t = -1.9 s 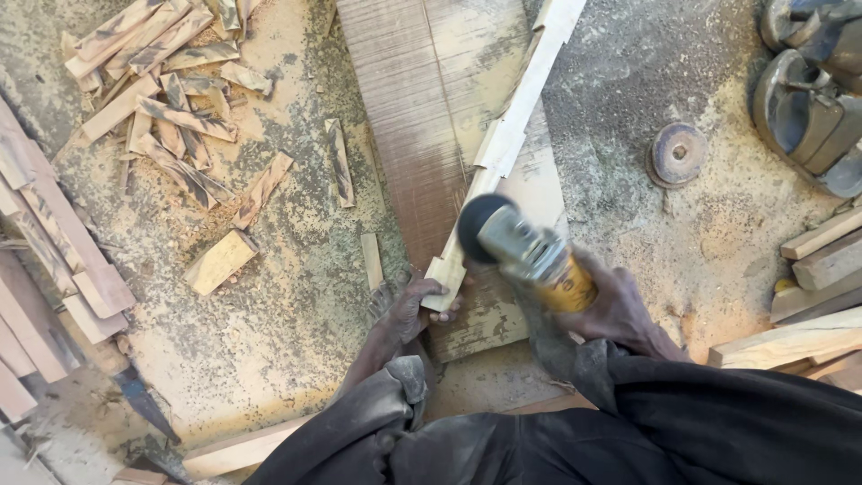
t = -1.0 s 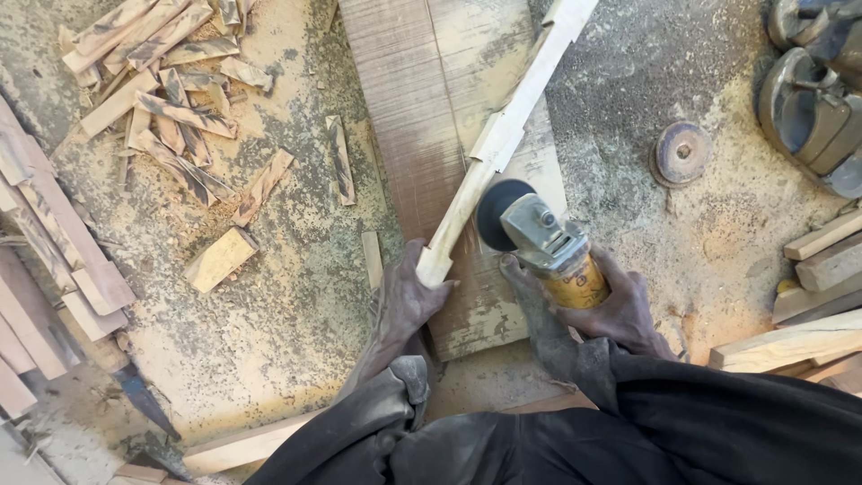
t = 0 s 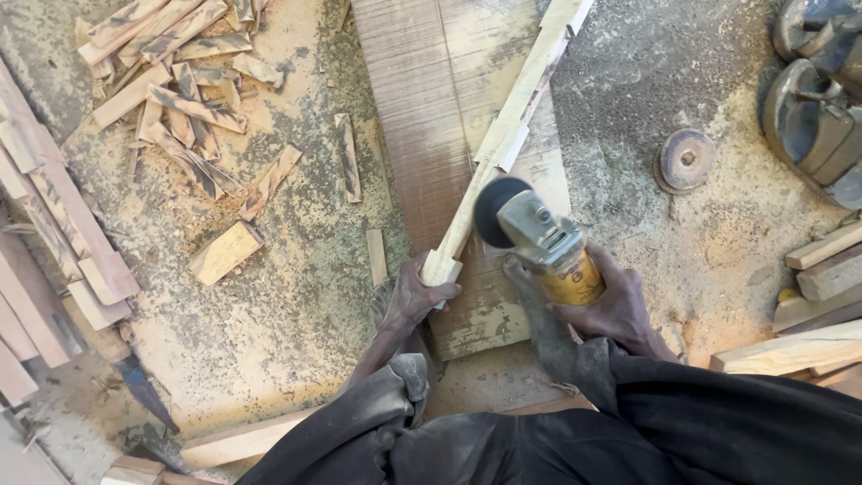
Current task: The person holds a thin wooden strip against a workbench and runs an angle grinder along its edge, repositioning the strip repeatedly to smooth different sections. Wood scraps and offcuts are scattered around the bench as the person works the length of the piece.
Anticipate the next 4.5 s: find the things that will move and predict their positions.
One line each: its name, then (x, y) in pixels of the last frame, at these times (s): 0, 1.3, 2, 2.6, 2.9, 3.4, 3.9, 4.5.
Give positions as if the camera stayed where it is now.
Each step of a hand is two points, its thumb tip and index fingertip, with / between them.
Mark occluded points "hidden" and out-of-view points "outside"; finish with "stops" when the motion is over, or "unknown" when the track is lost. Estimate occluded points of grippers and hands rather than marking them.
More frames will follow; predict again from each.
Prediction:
yellow angle grinder: (560, 259) (551, 270) (539, 266) (548, 274) (559, 265) (548, 275) (544, 274) (538, 272)
left hand: (455, 288)/(449, 264) (458, 293)/(449, 262) (457, 293)/(451, 264) (457, 290)/(451, 262) (449, 292)/(452, 270) (447, 289)/(456, 276) (456, 289)/(464, 281) (457, 293)/(464, 287)
right hand: (554, 302)/(579, 242) (553, 313)/(566, 248) (552, 314)/(557, 240) (551, 319)/(561, 248) (556, 307)/(574, 243) (552, 320)/(563, 251) (548, 317)/(558, 250) (548, 315)/(555, 247)

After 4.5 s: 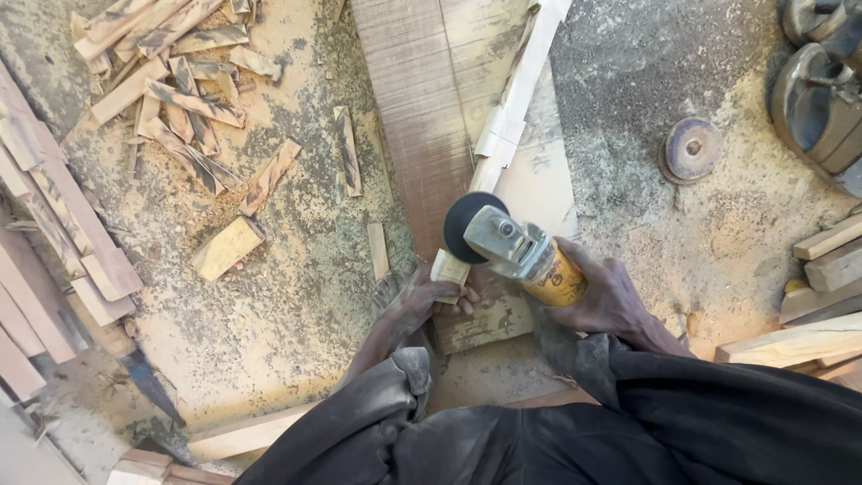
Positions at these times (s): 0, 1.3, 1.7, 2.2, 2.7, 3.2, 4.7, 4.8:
notched pale wooden strip: (501, 137) (500, 134) (499, 132) (499, 132) (491, 128) (499, 131) (528, 150) (529, 152)
yellow angle grinder: (541, 264) (558, 260) (562, 251) (578, 246) (745, 219) (651, 219) (597, 216) (597, 217)
left hand: (460, 287)/(467, 280) (461, 283)/(451, 255) (457, 280)/(448, 258) (459, 282)/(452, 266) (449, 274)/(436, 243) (427, 250)/(408, 229) (417, 251)/(425, 222) (417, 250)/(425, 223)
right hand: (551, 308)/(558, 239) (557, 304)/(572, 237) (560, 297)/(583, 231) (565, 289)/(592, 230) (727, 246)/(706, 202) (627, 259)/(636, 220) (580, 259)/(610, 215) (581, 260)/(609, 215)

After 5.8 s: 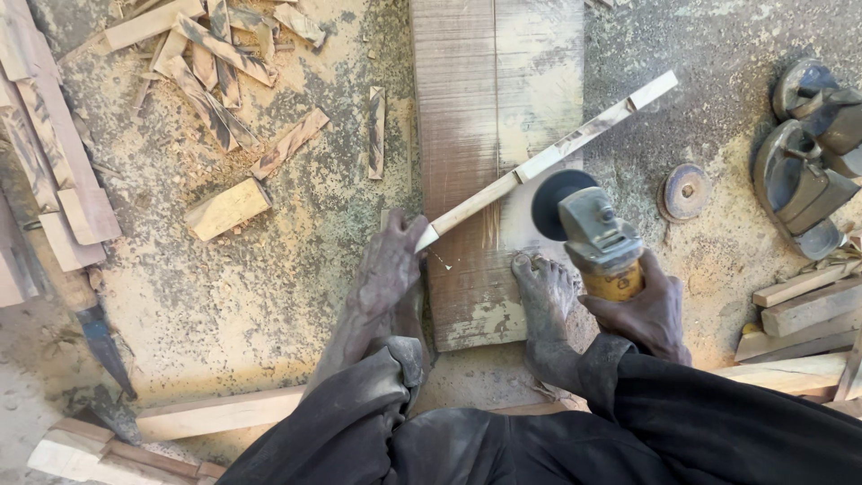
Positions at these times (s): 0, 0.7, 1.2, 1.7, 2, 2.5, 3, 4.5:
notched pale wooden strip: (539, 164) (518, 159) stops
yellow angle grinder: (607, 264) (600, 269) (587, 250) (591, 244) (592, 244) (591, 240) (599, 246) (591, 242)
left hand: (421, 248)/(422, 229) (425, 268)/(417, 234) (432, 283)/(432, 252) stops
right hand: (581, 296)/(616, 257) (571, 299)/(607, 256) (568, 285)/(599, 238) (570, 280)/(604, 235) (574, 280)/(607, 236) (570, 276)/(604, 238) (577, 282)/(613, 237) (571, 277)/(606, 233)

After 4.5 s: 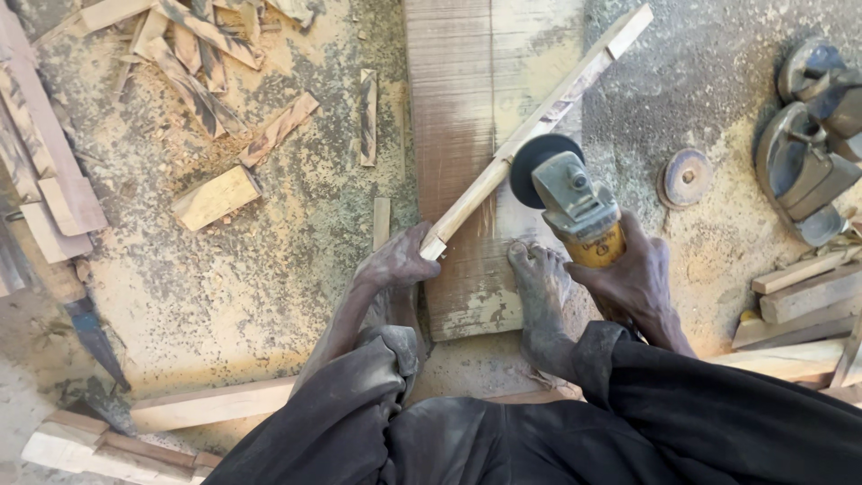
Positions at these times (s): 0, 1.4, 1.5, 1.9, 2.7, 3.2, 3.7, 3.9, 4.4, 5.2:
notched pale wooden strip: (521, 140) (516, 153) (514, 153) (517, 157) (519, 152) (516, 148) stops
yellow angle grinder: (590, 229) (548, 255) (546, 255) (544, 261) (549, 277) (545, 281) (544, 277) (544, 266) (540, 276) (548, 273)
left hand: (428, 267)/(431, 238) (430, 277)/(426, 236) (430, 278)/(427, 234) (431, 277)/(422, 248) (438, 282)/(434, 266) (442, 283)/(435, 265) (443, 290)/(454, 279) (445, 289)/(456, 276) (452, 296)/(460, 290) (456, 282)/(449, 266)
right hand: (569, 265)/(605, 220) (540, 294)/(556, 234) (537, 293)/(552, 234) (534, 299)/(550, 237) (542, 312)/(559, 252) (538, 317)/(552, 254) (538, 312)/(555, 255) (541, 301)/(555, 250) (537, 312)/(547, 250) (546, 312)/(558, 251)

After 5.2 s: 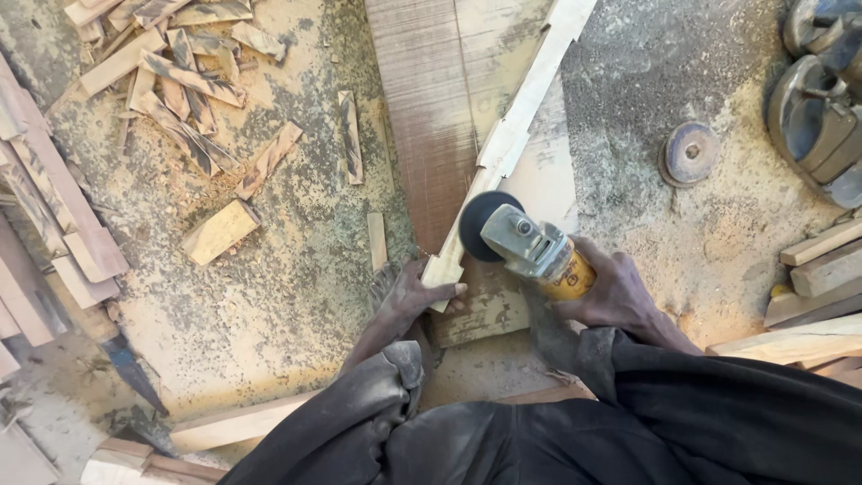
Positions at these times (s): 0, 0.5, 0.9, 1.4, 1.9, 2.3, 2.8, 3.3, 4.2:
notched pale wooden strip: (504, 148) (503, 145) (503, 141) (498, 137) (503, 153) (493, 162) (493, 163) (498, 159) (503, 154)
yellow angle grinder: (556, 265) (545, 254) (567, 225) (571, 243) (553, 228) (572, 216) (593, 201) (547, 243) (545, 271)
left hand: (462, 285)/(456, 269) (462, 289)/(446, 261) (461, 288)/(443, 262) (449, 276)/(414, 241) (424, 289)/(416, 248) (431, 289)/(412, 245) (435, 291)/(412, 247) (438, 283)/(407, 256) (433, 290)/(422, 258)
right hand: (558, 305)/(565, 242) (545, 295)/(553, 234) (564, 263)/(579, 221) (561, 281)/(576, 226) (546, 265)/(563, 222) (563, 249)/(583, 203) (573, 228)/(599, 189) (541, 283)/(558, 226) (541, 300)/(550, 242)

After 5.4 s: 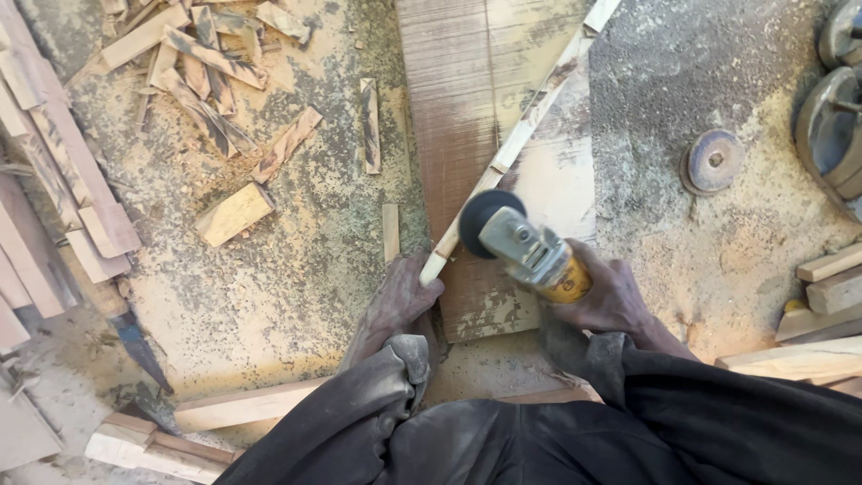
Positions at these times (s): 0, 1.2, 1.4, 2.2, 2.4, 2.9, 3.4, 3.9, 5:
notched pale wooden strip: (513, 147) (467, 143) (473, 146) (473, 176) (467, 177) (464, 187) (470, 195) (468, 198) (462, 201)
yellow angle grinder: (555, 271) (543, 258) (561, 257) (592, 258) (595, 258) (595, 259) (580, 224) (567, 222) (582, 218)
left hand: (437, 286)/(428, 266) (422, 250)/(402, 232) (447, 227)/(429, 195) (439, 222)/(443, 189) (427, 218)/(432, 186) (431, 222)/(418, 209) (447, 239)/(426, 212) (448, 240)/(426, 214) (436, 240)/(417, 214)
right hand: (547, 303)/(560, 242) (533, 298)/(554, 241) (550, 298)/(576, 241) (573, 287)/(601, 243) (574, 289)/(601, 244) (575, 291)/(604, 243) (573, 258)/(593, 216) (562, 258)/(583, 214) (569, 253)/(596, 211)

